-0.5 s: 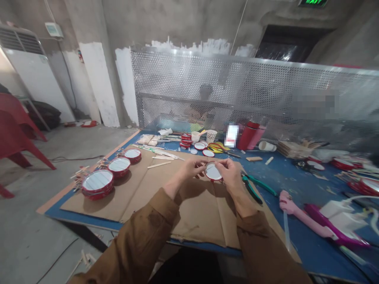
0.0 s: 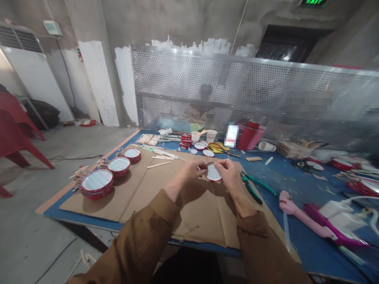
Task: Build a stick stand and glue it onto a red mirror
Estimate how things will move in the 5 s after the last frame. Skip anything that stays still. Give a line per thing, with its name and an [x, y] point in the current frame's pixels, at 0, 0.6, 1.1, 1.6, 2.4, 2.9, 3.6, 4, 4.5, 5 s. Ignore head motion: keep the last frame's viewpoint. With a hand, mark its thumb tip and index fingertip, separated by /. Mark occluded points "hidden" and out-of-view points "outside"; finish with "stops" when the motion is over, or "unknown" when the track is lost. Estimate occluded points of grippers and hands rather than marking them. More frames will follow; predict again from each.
small round red-rimmed mirror: [214, 172] [218, 172] [218, 172] [217, 173] [214, 173] [214, 175] [212, 178] [209, 182] [201, 167] [202, 172]
left hand: [209, 171]/[209, 172] [208, 170]/[209, 170] [210, 168]/[209, 170] [213, 170]/[209, 173] [205, 161]/[210, 176] [210, 172]/[207, 173] [212, 181]/[211, 176] [211, 178]/[211, 176] [200, 160]/[202, 161] [200, 163]/[203, 164]
right hand: [214, 162]/[217, 165] [218, 161]/[220, 165] [218, 161]/[220, 164] [217, 161]/[219, 164] [215, 161]/[217, 164] [214, 161]/[216, 165] [212, 162]/[211, 168] [207, 164]/[208, 171] [224, 165]/[224, 170] [218, 172]/[223, 180]

